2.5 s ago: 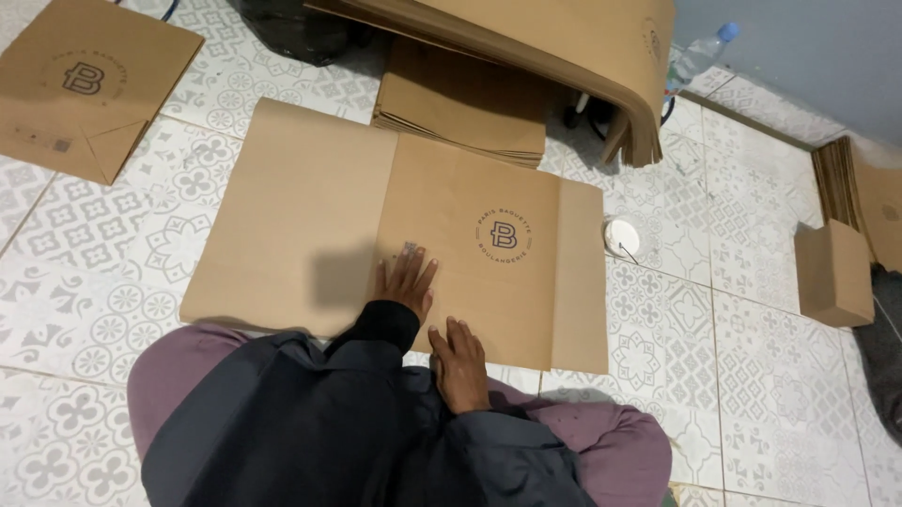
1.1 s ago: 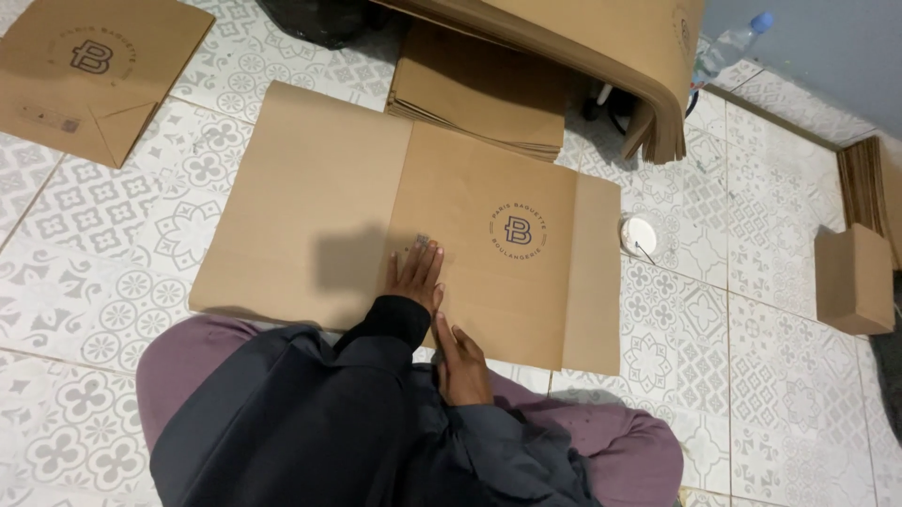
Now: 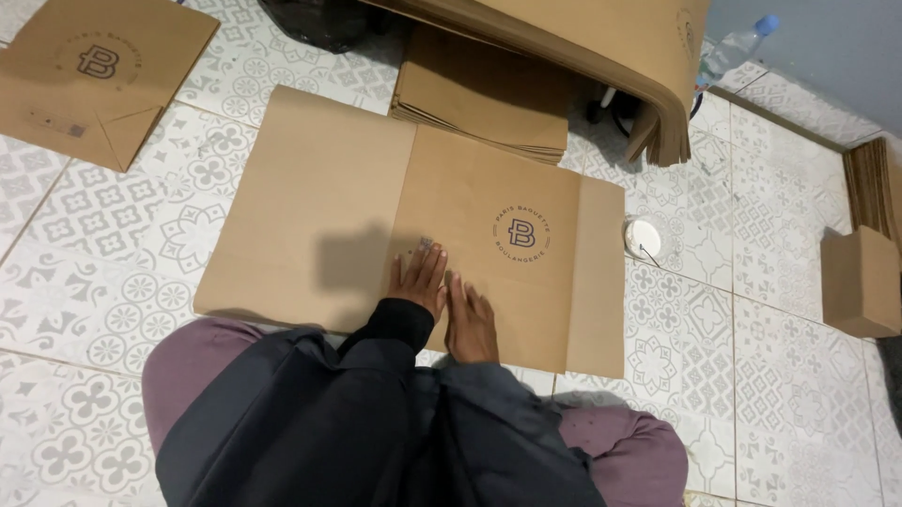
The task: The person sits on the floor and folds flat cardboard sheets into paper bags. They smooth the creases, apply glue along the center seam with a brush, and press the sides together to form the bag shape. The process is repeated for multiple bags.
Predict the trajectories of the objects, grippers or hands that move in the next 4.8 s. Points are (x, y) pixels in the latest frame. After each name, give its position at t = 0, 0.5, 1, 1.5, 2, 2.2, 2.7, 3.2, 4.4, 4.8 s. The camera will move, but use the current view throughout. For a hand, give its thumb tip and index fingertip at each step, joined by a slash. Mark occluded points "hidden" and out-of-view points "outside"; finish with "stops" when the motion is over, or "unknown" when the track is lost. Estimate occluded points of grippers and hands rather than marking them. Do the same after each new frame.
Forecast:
folded brown paper bag with logo: (486, 246) (484, 246) (486, 249) (484, 249) (485, 248) (485, 248) (483, 250) (486, 253) (483, 194) (477, 161)
left hand: (446, 287)/(446, 253) (451, 290)/(454, 258) (456, 298)/(457, 263) (480, 220)/(477, 179) (494, 184)/(484, 148) (474, 217)/(474, 182) (416, 313)/(402, 271) (388, 303)/(371, 267) (378, 279)/(376, 235) (380, 222)/(366, 213)
right hand: (455, 313)/(457, 272) (448, 369)/(441, 326) (448, 356)/(462, 312) (439, 359)/(441, 329) (436, 359)/(433, 337) (453, 339)/(460, 313) (541, 322)/(542, 306) (563, 334)/(568, 323) (573, 283)/(578, 272) (559, 249)/(565, 243)

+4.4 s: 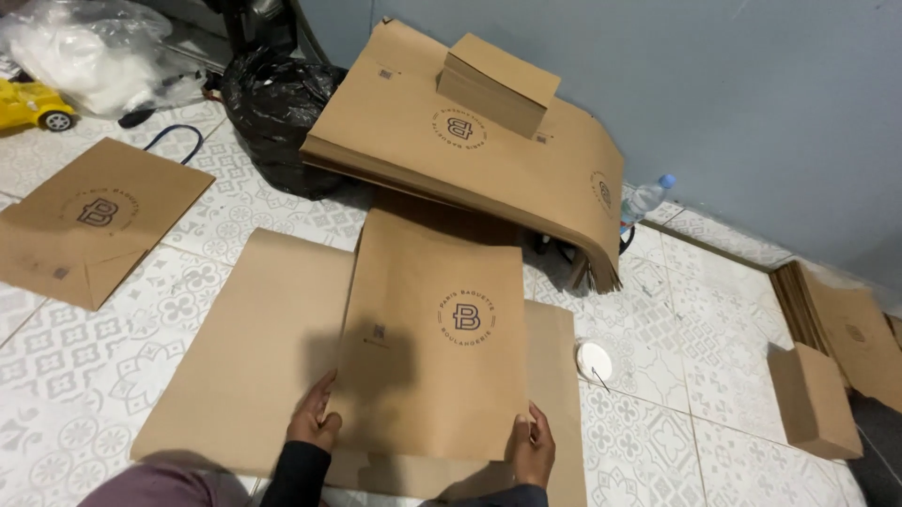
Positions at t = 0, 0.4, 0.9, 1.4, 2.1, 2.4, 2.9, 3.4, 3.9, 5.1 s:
folded brown paper bag with logo: (434, 331) (431, 298) (436, 269) (439, 236) (448, 239) stops
large brown paper sheet with logo: (317, 366) (317, 366) (317, 366) (317, 366) (317, 366) (317, 366) (382, 377) (378, 371) (379, 371) (347, 358)
left hand: (329, 416)/(331, 371) (337, 357)/(325, 347) (338, 309)/(336, 306) (364, 230)/(348, 229) (376, 289)/(357, 278) (391, 406)/(388, 374) (388, 497)/(395, 451) (391, 497)/(396, 449) (392, 491)/(395, 448) (353, 410)/(352, 409)
right hand: (522, 418)/(528, 404) (509, 381)/(517, 373) (500, 357)/(516, 353) (495, 286)/(516, 278) (511, 326)/(529, 320) (543, 426)/(550, 414) (564, 495)/(571, 490) (576, 480)/(575, 464) (542, 471)/(537, 467) (476, 400)/(500, 372)

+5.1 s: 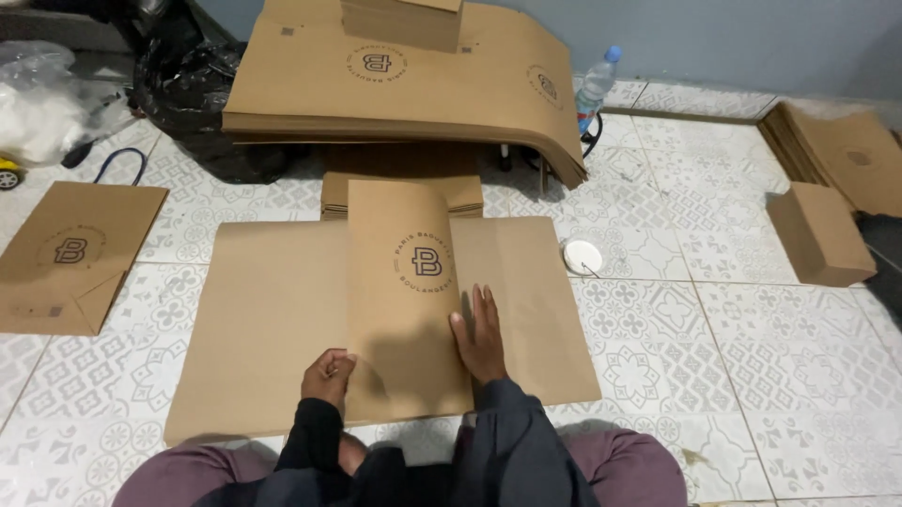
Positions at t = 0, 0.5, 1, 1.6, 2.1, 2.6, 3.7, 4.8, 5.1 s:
large brown paper sheet with logo: (345, 321) (333, 323) (327, 325) (324, 327) (327, 326) (331, 325) (348, 330) (352, 339) (352, 343)
left hand: (353, 360)/(353, 360) (342, 363)/(336, 346) (383, 364)/(362, 334) (383, 363)/(361, 333) (384, 361)/(362, 332) (386, 360)/(365, 330) (405, 378)/(393, 341) (403, 294)/(385, 258) (405, 296)/(387, 263)
right hand: (454, 315)/(474, 285) (413, 323)/(427, 290) (411, 323)/(422, 290) (413, 317)/(424, 291) (412, 317)/(426, 290) (414, 316)/(428, 290) (454, 362)/(474, 332) (407, 274)/(408, 251) (383, 254)/(385, 233)

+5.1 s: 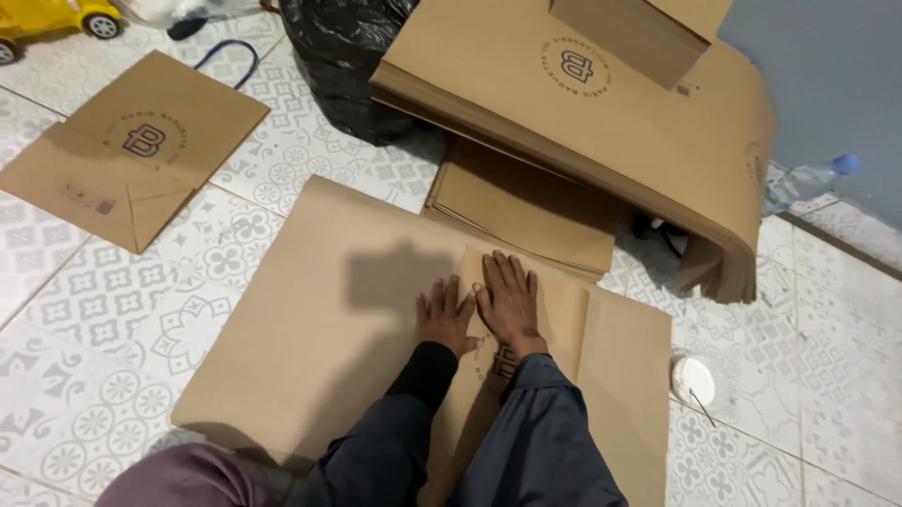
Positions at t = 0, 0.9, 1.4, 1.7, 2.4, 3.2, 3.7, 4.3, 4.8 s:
large brown paper sheet with logo: (395, 355) (394, 351) (394, 349) (388, 342) (384, 339) (387, 340) (394, 342) stops
left hand: (480, 340)/(473, 292) (481, 342)/(473, 293) (481, 344)/(472, 294) (477, 342)/(471, 293) (478, 342)/(470, 292) (478, 342)/(472, 292) (479, 341)/(474, 294) (480, 340)/(475, 292) (467, 347)/(481, 266)
right hand: (478, 286)/(487, 259) (476, 280)/(481, 258) (480, 283)/(487, 254) (534, 304)/(561, 284) (534, 304)/(560, 289) (539, 303)/(561, 289) (537, 301)/(564, 290) stops

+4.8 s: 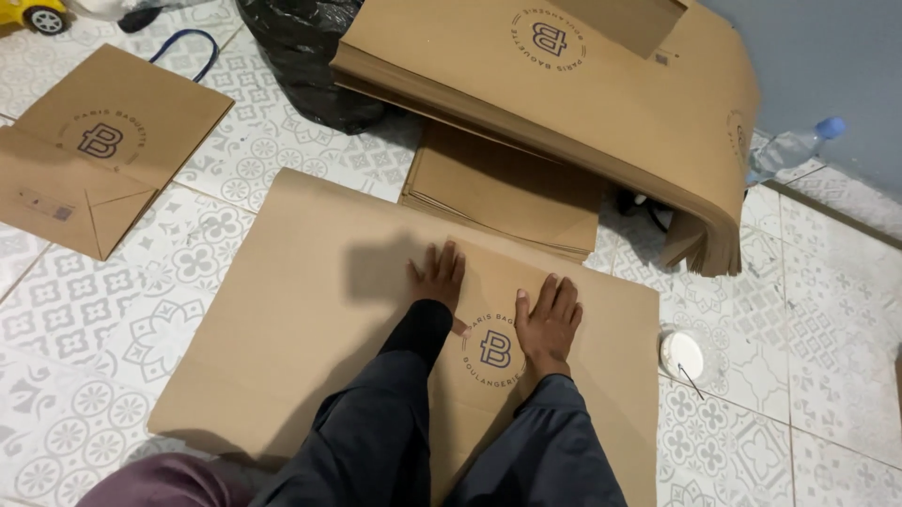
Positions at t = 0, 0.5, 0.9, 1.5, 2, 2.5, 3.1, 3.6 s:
left hand: (452, 340)/(462, 257) (450, 340)/(462, 258) (460, 334)/(462, 259) (450, 394)/(434, 335) (450, 393)/(434, 335) (452, 395)/(435, 336) (455, 396)/(437, 336) (459, 400)/(439, 337)
right hand: (520, 292)/(551, 280) (526, 306)/(559, 290) (538, 340)/(565, 321) (537, 338)/(563, 315) (542, 407)/(557, 381) (539, 445)/(554, 414) outside outside

